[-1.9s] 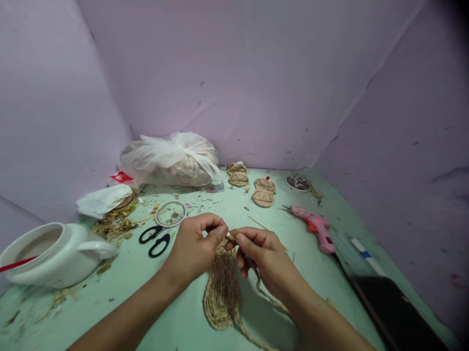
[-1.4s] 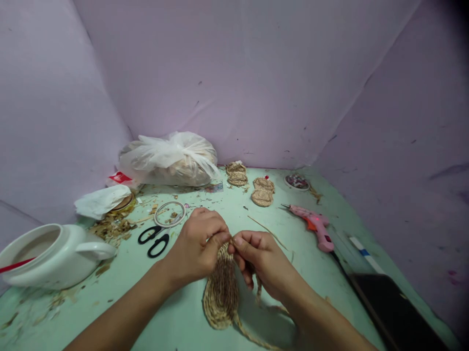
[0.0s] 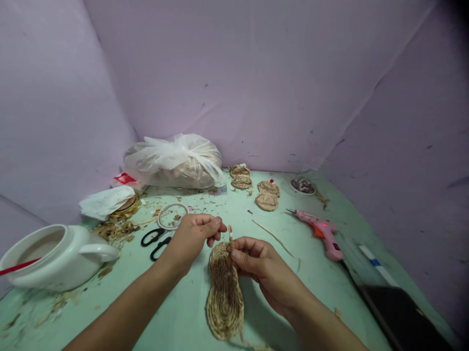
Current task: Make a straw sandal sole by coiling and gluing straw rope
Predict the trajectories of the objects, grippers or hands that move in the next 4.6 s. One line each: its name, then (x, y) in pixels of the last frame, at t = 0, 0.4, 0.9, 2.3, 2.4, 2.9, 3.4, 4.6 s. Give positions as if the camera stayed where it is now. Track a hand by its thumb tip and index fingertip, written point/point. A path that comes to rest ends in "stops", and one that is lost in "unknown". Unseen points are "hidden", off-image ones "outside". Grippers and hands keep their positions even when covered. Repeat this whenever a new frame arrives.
braided straw rope: (237, 291) (239, 296) (224, 285) (213, 294) (216, 294) (230, 296) (249, 301) (258, 306)
left hand: (225, 221)/(225, 237) (232, 230)/(227, 243) (232, 234)/(224, 245) (238, 245)/(233, 253) (239, 245)/(234, 254) (239, 247)/(235, 251) (240, 249)/(235, 251) (236, 248)/(238, 257)
right hand: (228, 254)/(229, 255) (230, 255)/(229, 258) (250, 239)/(250, 234) (242, 241)/(241, 241) (242, 240)/(239, 240) (239, 241)/(239, 248) (253, 252)/(243, 252) (239, 248)/(234, 255)

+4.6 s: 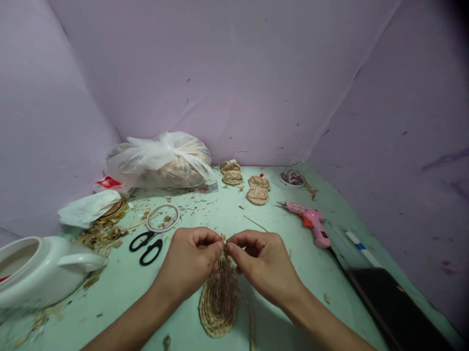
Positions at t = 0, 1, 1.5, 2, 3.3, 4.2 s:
braided straw rope: (247, 302) (248, 302) (244, 298) (239, 298) (251, 311) (241, 313)
left hand: (224, 245)/(226, 254) (223, 248)/(227, 254) (222, 249)/(227, 258) (223, 252)/(223, 256) (218, 248)/(224, 265) (216, 254)/(223, 269)
right hand: (228, 245)/(223, 253) (231, 247)/(225, 254) (233, 250)/(226, 263) (231, 253)/(225, 264) stops

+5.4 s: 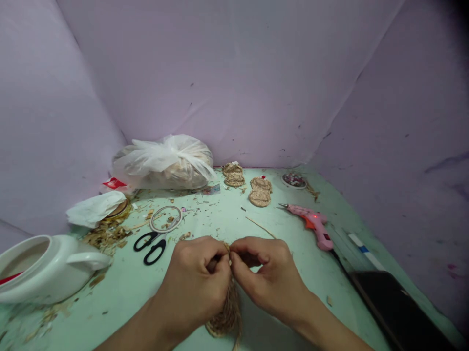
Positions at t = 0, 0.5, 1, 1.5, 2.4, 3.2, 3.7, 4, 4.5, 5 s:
braided straw rope: (239, 312) (238, 306) (237, 306) (236, 313) (233, 303) (231, 299) (229, 299) (229, 299) (227, 299) (225, 298)
left hand: (222, 257)/(229, 273) (224, 249)/(228, 262) (224, 247)/(230, 258) (224, 253)/(231, 267) (226, 246)/(235, 253) (223, 249)/(231, 264) (228, 248)/(231, 260) (227, 250)/(231, 259) (225, 249)/(233, 257) (234, 245)/(232, 248)
right hand: (235, 257)/(229, 271) (233, 243)/(230, 252) (235, 246)/(230, 255) (235, 257)/(228, 260) (237, 241)/(233, 247) (237, 249)/(229, 256) (237, 250)/(229, 258) (236, 250)/(228, 256) (237, 244)/(230, 251) (237, 243)/(231, 250)

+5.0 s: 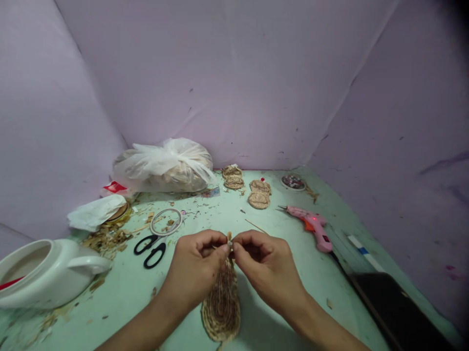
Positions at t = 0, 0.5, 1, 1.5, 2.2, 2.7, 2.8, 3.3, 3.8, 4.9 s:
braided straw rope: (224, 300) (220, 295) (200, 315) (195, 300) (194, 327) (251, 326) (258, 322) (282, 305) (279, 300) (267, 242)
left hand: (233, 248)/(231, 251) (232, 250)/(227, 256) (232, 273)/(230, 276) (228, 254)/(223, 258) (233, 248)/(227, 250) (226, 250)/(223, 250) (227, 251)/(225, 253) (206, 223)/(206, 233) (220, 236)/(212, 254) (187, 217)/(186, 221)
right hand: (236, 245)/(230, 253) (240, 243)/(236, 249) (244, 259)/(242, 268) (259, 229)/(258, 234) (246, 248)/(244, 241) (224, 256)/(230, 265) (228, 257)/(235, 267) (235, 252)/(238, 265) (230, 256)/(237, 270) outside

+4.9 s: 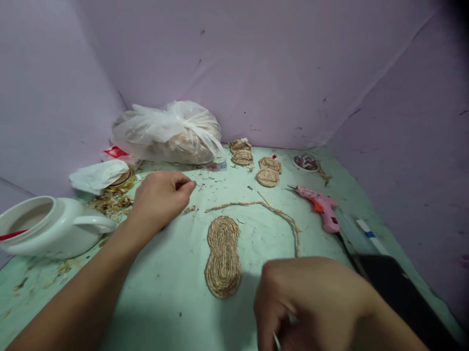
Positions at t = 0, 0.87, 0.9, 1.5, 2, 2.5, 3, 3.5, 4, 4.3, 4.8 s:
braided straw rope: (282, 215) (282, 215) (282, 215) (234, 204) (285, 219) (260, 210) (253, 236) (258, 238) (253, 240) (259, 244) (246, 248)
black-handled scissors: (158, 211) (158, 211) (158, 211) (151, 223) (131, 189) (143, 170) (142, 166) (195, 181) (209, 196) (206, 193) (221, 207)
thin white tape roll: (169, 190) (169, 190) (169, 190) (169, 190) (154, 174) (154, 166) (147, 166) (139, 179) stops
left hand: (192, 186)/(191, 190) (290, 294)/(291, 232) (284, 281)/(285, 224) (157, 218)/(161, 217) (139, 186)/(132, 181) (139, 166)/(144, 168) (144, 172)/(142, 169) (191, 182)/(203, 180) (219, 205)/(215, 197) (216, 199)/(213, 185) (219, 219)/(225, 217)

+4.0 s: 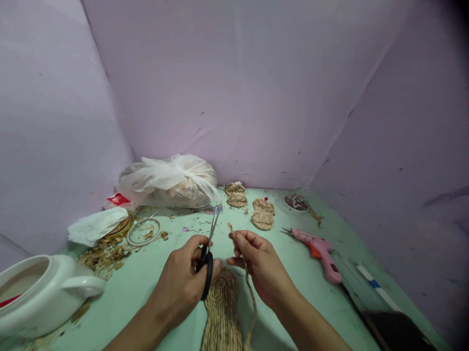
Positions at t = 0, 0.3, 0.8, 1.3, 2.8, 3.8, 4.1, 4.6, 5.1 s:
braided straw rope: (254, 302) (259, 308) (246, 314) (247, 315) (254, 325) (250, 321) (262, 321) (260, 320) (255, 320)
black-handled scissors: (208, 250) (204, 246) (219, 262) (221, 265) (219, 270) (212, 263) (216, 266) (217, 268) (168, 243)
left hand: (218, 259)/(213, 250) (215, 254)/(212, 236) (218, 276)/(224, 274) (219, 280)/(225, 276) (220, 296)/(225, 299) (207, 278)/(216, 268) (208, 286)/(222, 280) (209, 284)/(214, 290) (160, 252)/(165, 251)
right hand: (233, 234)/(230, 241) (229, 239)/(227, 247) (231, 240)/(233, 242) (229, 241)/(229, 251) (232, 254)/(230, 266) (230, 244)/(230, 250) (229, 253)/(227, 257) (231, 250)/(234, 261) (231, 242)/(230, 250)

